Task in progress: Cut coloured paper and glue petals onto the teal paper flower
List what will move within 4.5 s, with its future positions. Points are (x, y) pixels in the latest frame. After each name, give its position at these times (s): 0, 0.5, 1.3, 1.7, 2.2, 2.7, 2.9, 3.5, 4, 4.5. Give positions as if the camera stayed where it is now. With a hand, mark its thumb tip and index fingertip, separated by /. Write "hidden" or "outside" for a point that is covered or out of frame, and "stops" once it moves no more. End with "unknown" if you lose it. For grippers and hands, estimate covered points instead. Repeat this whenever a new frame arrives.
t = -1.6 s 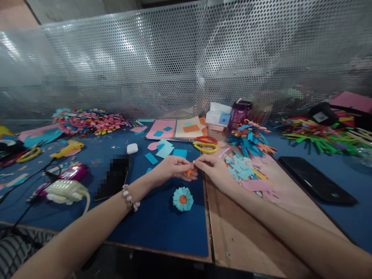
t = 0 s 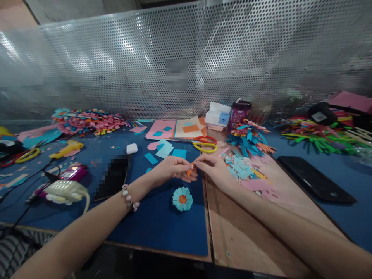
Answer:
left hand: (194, 167)/(195, 170) (194, 167)/(195, 169) (194, 169)/(195, 169) (193, 168)/(192, 164) (187, 152)/(193, 159) (189, 163)/(192, 158) (190, 163)/(193, 158) (191, 160)/(191, 166) stops
right hand: (196, 162)/(195, 165) (198, 160)/(195, 164) (195, 161)/(196, 167) (196, 160)/(196, 164) (195, 159)/(194, 162) (193, 167)/(190, 164) (194, 168)/(189, 168) (196, 171)/(190, 167) (196, 168)/(192, 165) (193, 165)/(194, 166)

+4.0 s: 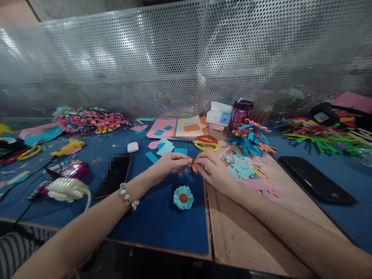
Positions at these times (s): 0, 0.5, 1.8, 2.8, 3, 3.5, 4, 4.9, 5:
right hand: (197, 167)/(193, 165) (195, 164)/(195, 165) (196, 161)/(194, 162) (198, 159)/(195, 161) (199, 160)/(196, 161) (199, 159)/(197, 160) (197, 159)/(195, 159) (198, 163)/(199, 166) (198, 163)/(200, 166)

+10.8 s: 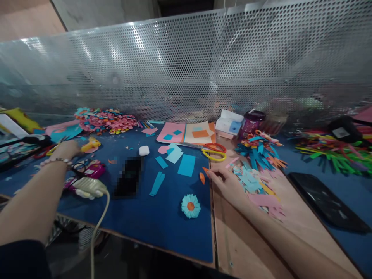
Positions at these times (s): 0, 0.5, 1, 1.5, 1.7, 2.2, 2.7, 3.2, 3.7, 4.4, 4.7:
yellow hot glue gun: (90, 145) (86, 124) (83, 110) (142, 133) (141, 141) (141, 143) (141, 143) (141, 143) (141, 143) (132, 115) (133, 116)

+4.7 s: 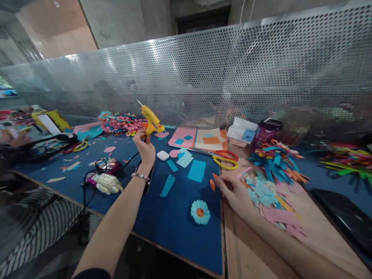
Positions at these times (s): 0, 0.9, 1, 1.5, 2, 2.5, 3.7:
yellow hot glue gun: (152, 120) (152, 139) (156, 145) stops
left hand: (148, 136)/(145, 135) (149, 150)/(149, 143) (151, 151)/(152, 147) (216, 177)/(218, 179) (214, 177)/(214, 178) (216, 178)/(216, 177) (216, 180)/(217, 179)

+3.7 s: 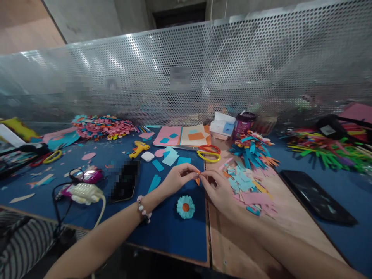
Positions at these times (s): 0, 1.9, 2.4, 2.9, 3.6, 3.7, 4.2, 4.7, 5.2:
small orange paper strip: (198, 175) (195, 177) (196, 194) stops
yellow hot glue gun: (140, 149) (140, 149) (140, 149) (140, 149) (138, 144) (142, 137) (153, 122) stops
translucent glue stick: hidden (88, 167) (113, 137) (158, 129) (182, 143) (181, 144) (180, 143) (178, 143) (174, 147)
left hand: (198, 174)/(198, 173) (120, 161)/(117, 160) (108, 131)/(110, 134) (192, 160)/(198, 156) (139, 148)/(136, 147) (141, 144)/(136, 143) (147, 141)/(144, 135) (146, 142)/(144, 137) (148, 143)/(146, 139)
right hand: (202, 176)/(200, 177) (199, 176)/(200, 181) (199, 174)/(200, 180) (167, 132)/(163, 128) (185, 147)/(188, 148) (184, 147)/(187, 149) (179, 146)/(186, 149) (179, 147)/(185, 150) (175, 149)/(182, 153)

